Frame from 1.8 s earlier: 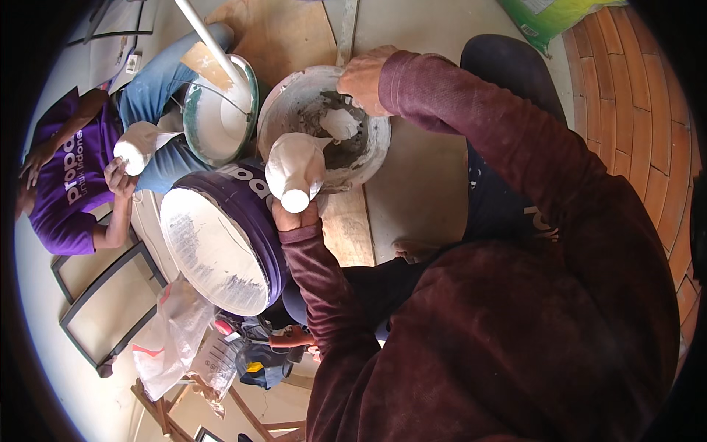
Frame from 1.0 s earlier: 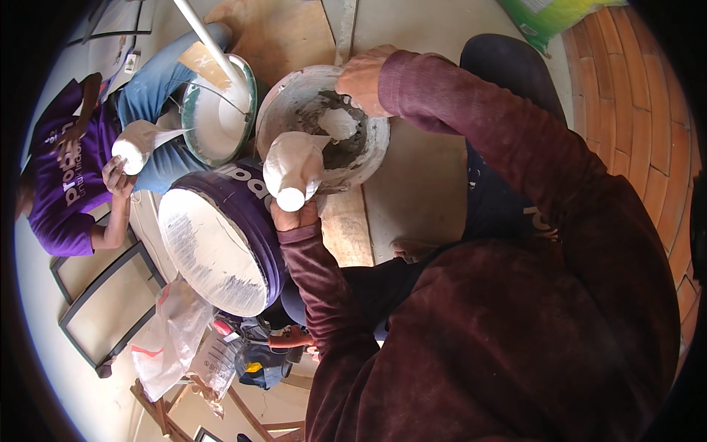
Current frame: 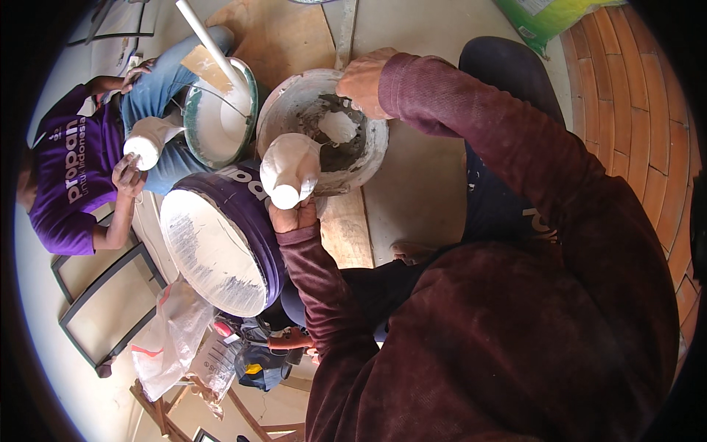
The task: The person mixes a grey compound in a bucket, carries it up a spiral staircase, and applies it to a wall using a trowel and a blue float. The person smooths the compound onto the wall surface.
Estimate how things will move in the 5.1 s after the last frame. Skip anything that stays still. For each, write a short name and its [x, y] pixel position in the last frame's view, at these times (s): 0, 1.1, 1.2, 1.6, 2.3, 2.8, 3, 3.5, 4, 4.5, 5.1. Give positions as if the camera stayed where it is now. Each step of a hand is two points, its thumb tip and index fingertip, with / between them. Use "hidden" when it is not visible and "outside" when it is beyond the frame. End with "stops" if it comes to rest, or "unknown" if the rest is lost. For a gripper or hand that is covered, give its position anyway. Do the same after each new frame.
white-coated plastic bottle scoop: [291, 167] [288, 166] [287, 166] [290, 163] [291, 148] [290, 148] [289, 149] [288, 150] [287, 153] [305, 156] [318, 163]
left hand: [277, 177]/[280, 168] [279, 181]/[280, 170] [279, 182]/[279, 172] [280, 180]/[282, 168] [284, 172]/[283, 166] [284, 174]/[284, 165] [283, 174]/[284, 165] [287, 177]/[284, 165] [295, 184]/[287, 167] [274, 178]/[281, 174] [324, 179]/[313, 179]

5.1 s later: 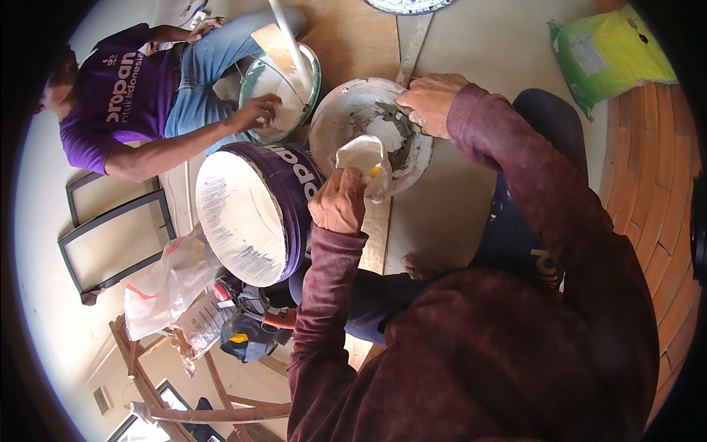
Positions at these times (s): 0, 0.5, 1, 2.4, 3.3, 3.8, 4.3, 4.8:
white-coated plastic bottle scoop: [363, 164] [345, 166] [202, 241] [280, 228] stops
plaster-stained mixing bucket: [371, 133] [371, 133] [371, 133] [371, 133] [382, 138] [392, 138] stops
small metal trowel: [402, 114] [399, 114] [417, 126] [429, 119] [401, 110] [420, 127] [404, 146] [406, 116]
left hand: [366, 179]/[356, 177] [355, 194]/[338, 191] [218, 253]/[213, 255] [225, 216]/[231, 214] [394, 165]/[374, 153] [399, 171]/[387, 155] [393, 173]/[383, 157] [395, 177]/[383, 161]
right hand: [422, 115]/[416, 108] [420, 111]/[411, 106] [434, 106]/[414, 97] [442, 115]/[435, 103] [421, 106]/[405, 98] [428, 131]/[426, 116] [416, 150]/[409, 141] [427, 123]/[417, 112]

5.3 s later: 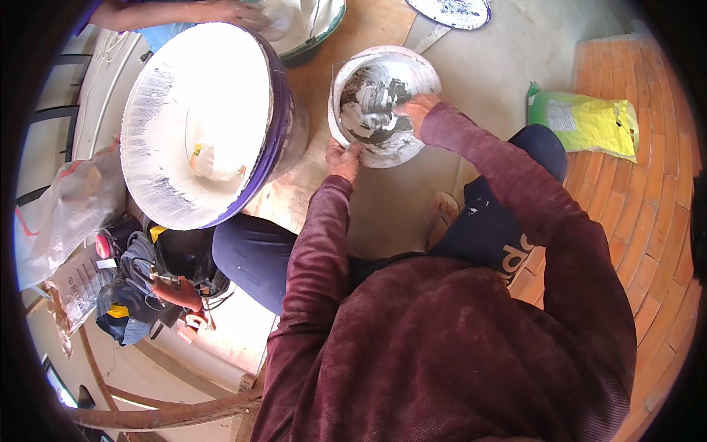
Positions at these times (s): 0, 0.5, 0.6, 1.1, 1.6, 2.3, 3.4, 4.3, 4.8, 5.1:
small metal trowel: [387, 107] [389, 106] [397, 99] [395, 117] [396, 115] [388, 116] [392, 115] [396, 109] [392, 127] [400, 90]
left hand: [361, 146]/[352, 126] [365, 145]/[355, 126] [366, 147]/[357, 129] [373, 144]/[363, 125] [367, 142]/[356, 125] [367, 149]/[358, 129] [373, 144]/[363, 128] [376, 148]/[366, 136] [372, 147]/[368, 129] [371, 145]/[364, 133]
right hand: [416, 122]/[397, 110] [415, 124]/[403, 115] [421, 118]/[406, 104] [402, 114]/[398, 113] [407, 124]/[400, 110] [404, 125]/[395, 110] [410, 128]/[400, 113] [419, 117]/[408, 99] [411, 141]/[397, 125] [421, 114]/[398, 97]

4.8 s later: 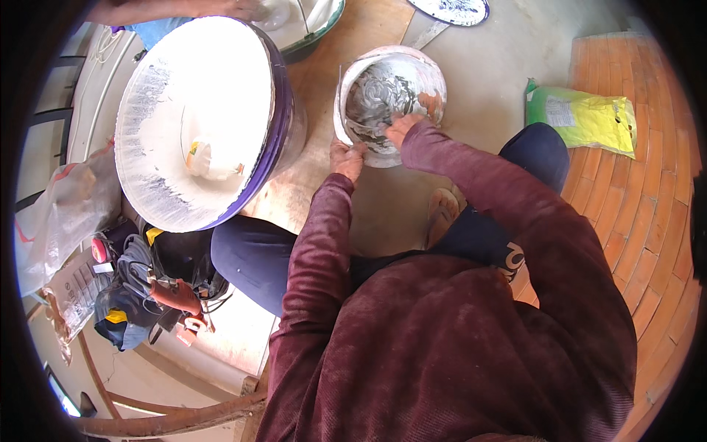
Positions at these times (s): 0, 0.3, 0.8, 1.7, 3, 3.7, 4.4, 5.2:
plaster-stained mixing bucket: [390, 106] [388, 105] [387, 107] [373, 98] [395, 109] [436, 108] hidden hidden
small metal trowel: [384, 125] [392, 87] [375, 114] [374, 111] [388, 116] [451, 97] hidden hidden
left hand: [365, 146]/[359, 128] [363, 143]/[355, 132] [363, 146]/[354, 134] [360, 139]/[347, 131] [379, 150]/[368, 137] [419, 176]/[402, 152] unknown
right hand: [404, 139]/[389, 123] [413, 111]/[389, 94] [383, 119]/[381, 111] [386, 119]/[380, 103] [402, 125]/[392, 109] [481, 140]/[450, 104] unknown

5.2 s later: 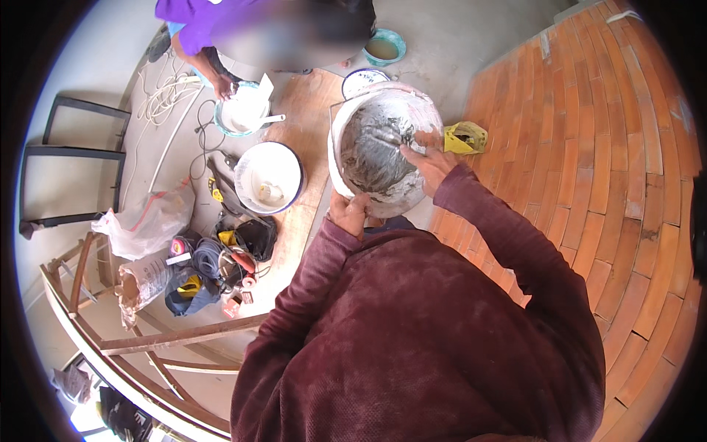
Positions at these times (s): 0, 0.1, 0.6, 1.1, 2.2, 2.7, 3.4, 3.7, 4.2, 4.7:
plaster-stained mixing bucket: [386, 148] [381, 152] [378, 159] [380, 163] [385, 153] [383, 154] [386, 165] [369, 158] [364, 145] [350, 112]
small metal trowel: [398, 144] [394, 139] [376, 175] [398, 162] [403, 163] [388, 175] [399, 165] [374, 168] [381, 127] [355, 134]
left hand: [365, 196]/[358, 175] [361, 199]/[353, 176] [349, 208]/[345, 189] [350, 210]/[346, 185] [358, 201]/[351, 179] [356, 203]/[350, 177] [351, 205]/[351, 180] [336, 203]/[334, 177] [333, 187]/[330, 162] [330, 151]/[323, 134]
right hand: [428, 175]/[410, 150] [423, 168]/[404, 142] [392, 188]/[384, 170] [416, 175]/[408, 158] [427, 194]/[415, 163] [402, 196]/[396, 174] [408, 191]/[393, 164] [391, 188]/[383, 165] [407, 161]/[390, 131] [373, 149]/[366, 133]

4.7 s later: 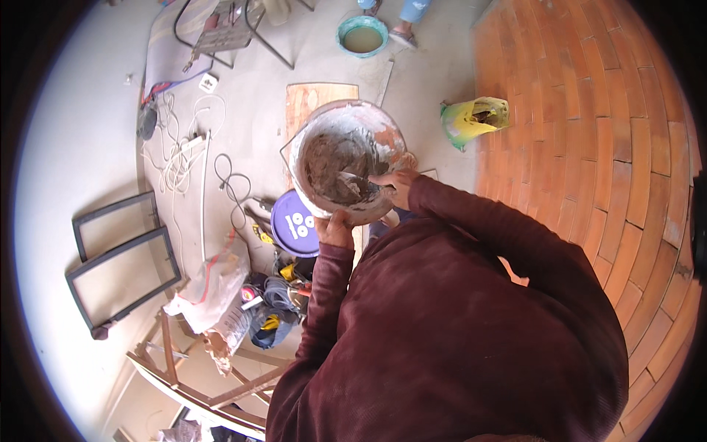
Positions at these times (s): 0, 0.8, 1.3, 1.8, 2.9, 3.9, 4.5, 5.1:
plaster-stained mixing bucket: [348, 161] [402, 52] outside outside outside hidden hidden hidden
small metal trowel: [362, 181] [398, 45] outside outside outside hidden hidden hidden
left hand: [344, 213]/[331, 196] [372, 98]/[366, 78] outside outside outside unknown
right hand: [386, 192]/[373, 174] [418, 68]/[397, 51] outside outside outside outside unknown

